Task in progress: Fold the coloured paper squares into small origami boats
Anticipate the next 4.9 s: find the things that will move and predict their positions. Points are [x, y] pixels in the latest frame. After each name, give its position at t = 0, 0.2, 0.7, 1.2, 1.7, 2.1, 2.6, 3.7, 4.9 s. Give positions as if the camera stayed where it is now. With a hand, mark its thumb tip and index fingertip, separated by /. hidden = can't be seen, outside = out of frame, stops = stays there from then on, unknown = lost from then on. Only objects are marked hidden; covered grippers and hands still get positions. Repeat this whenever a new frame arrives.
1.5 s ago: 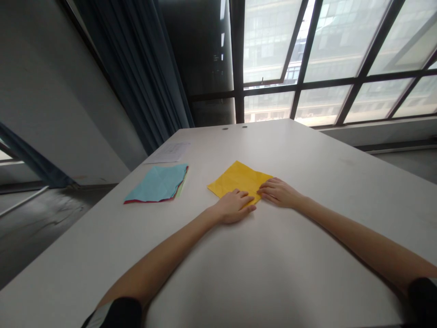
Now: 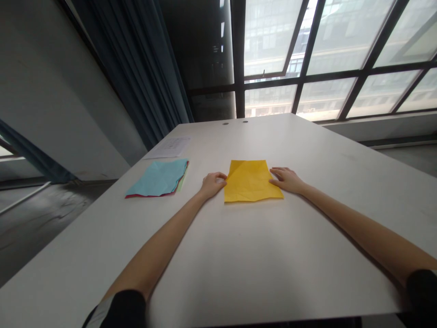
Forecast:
yellow paper square: [251, 181] [251, 182] [251, 184] [253, 190] stops
left hand: [226, 183]/[226, 178] [224, 183]/[226, 176] [223, 182]/[227, 180] [223, 183]/[229, 183] [237, 185]/[235, 182] [247, 189]/[244, 187] [251, 194]/[246, 179] [238, 196]/[232, 179] [238, 195]/[233, 179]
right hand: [270, 180]/[269, 171] [270, 181]/[269, 169] [272, 180]/[269, 170] [276, 179]/[269, 180] [265, 179]/[260, 179] [258, 190]/[249, 185] [254, 193]/[249, 180] [265, 200]/[256, 178] [266, 181]/[264, 183]

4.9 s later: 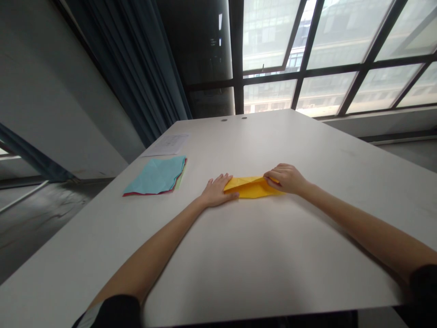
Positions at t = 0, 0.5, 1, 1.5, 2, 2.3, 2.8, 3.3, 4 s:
yellow paper square: [252, 187] [257, 180] [258, 178] [255, 181] [250, 181] [250, 182] [251, 182] [252, 181] [253, 189]
left hand: [238, 193]/[232, 177] [237, 192]/[233, 178] [229, 187]/[230, 176] [238, 191]/[241, 188] [228, 181]/[228, 182] [228, 183]/[224, 174] [226, 183]/[225, 173] [224, 182]/[227, 177] [222, 181]/[228, 183]
right hand: [267, 179]/[265, 181] [279, 160]/[276, 163] [280, 168]/[277, 166] [275, 177]/[267, 175] [269, 181]/[265, 182] [272, 175]/[269, 168] [272, 177]/[270, 170] [274, 175]/[270, 172] [279, 176]/[270, 179]

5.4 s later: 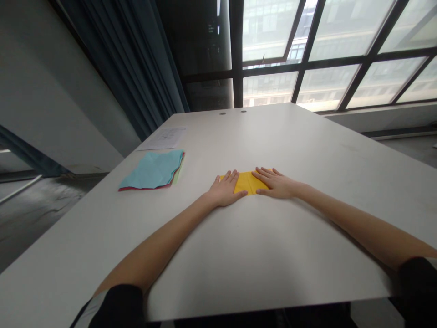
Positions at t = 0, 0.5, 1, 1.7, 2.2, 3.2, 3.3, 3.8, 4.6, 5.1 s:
yellow paper square: [249, 183] [248, 183] [248, 183] [250, 182] [253, 173] [253, 178] [253, 177] [254, 175] [255, 180] [253, 184]
right hand: [257, 192]/[253, 172] [266, 195]/[255, 172] [267, 193]/[259, 182] [265, 178]/[261, 180] [275, 154]/[273, 160] [273, 173]/[275, 169] [273, 173]/[276, 170] [275, 172]/[278, 171] [280, 170]/[273, 166] [262, 192]/[254, 192]

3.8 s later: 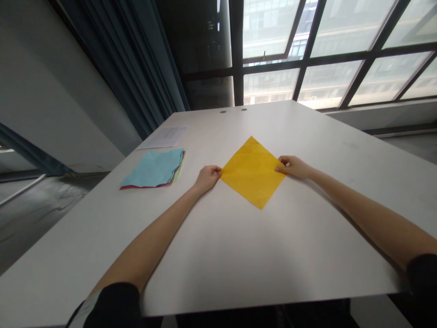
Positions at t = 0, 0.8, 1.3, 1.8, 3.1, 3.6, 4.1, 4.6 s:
yellow paper square: [254, 172] [255, 178] [253, 181] [254, 181] [253, 184] stops
left hand: [220, 174]/[223, 172] [217, 174]/[224, 173] [220, 175]/[225, 175] [219, 174]/[224, 175] [228, 176]/[231, 176] [239, 184]/[235, 174] [239, 183]/[234, 173] [245, 187]/[236, 173]
right hand: [276, 170]/[278, 168] [280, 167]/[274, 163] [262, 189]/[254, 189] [263, 196]/[256, 200] [263, 199]/[254, 204] [263, 199]/[255, 205] [263, 201]/[254, 206] [259, 194]/[249, 194]

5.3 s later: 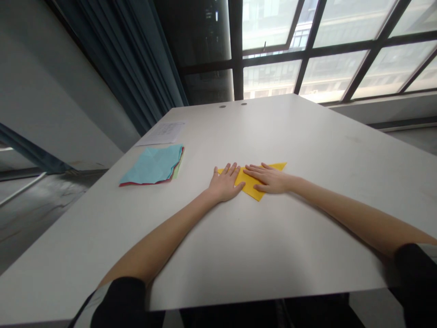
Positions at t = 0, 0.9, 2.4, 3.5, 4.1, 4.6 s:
yellow paper square: [251, 180] [250, 178] [250, 168] [249, 166] [253, 173] [254, 177]
left hand: [245, 182]/[240, 167] [233, 183]/[221, 165] [226, 177]/[222, 165] [218, 170]/[222, 163] [220, 170]/[226, 170] [232, 177]/[237, 171]
right hand: [253, 188]/[244, 171] [266, 181]/[258, 170] [271, 164]/[269, 163] [275, 162]/[271, 152] [268, 161]/[265, 141] [267, 166]/[259, 168]

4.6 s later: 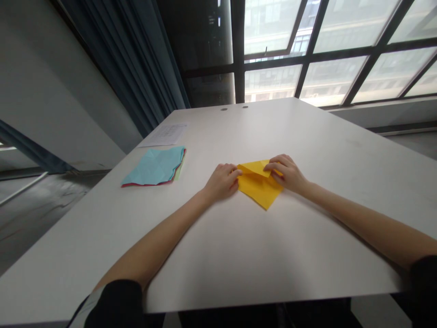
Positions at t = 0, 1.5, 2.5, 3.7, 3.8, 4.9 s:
yellow paper square: [259, 181] [255, 173] stops
left hand: [236, 180]/[241, 175] [245, 192]/[247, 180] [246, 181]/[243, 180] [238, 177]/[231, 174] [238, 177]/[231, 174] [238, 175]/[226, 161]
right hand: [272, 170]/[264, 171] [270, 190]/[262, 195] stops

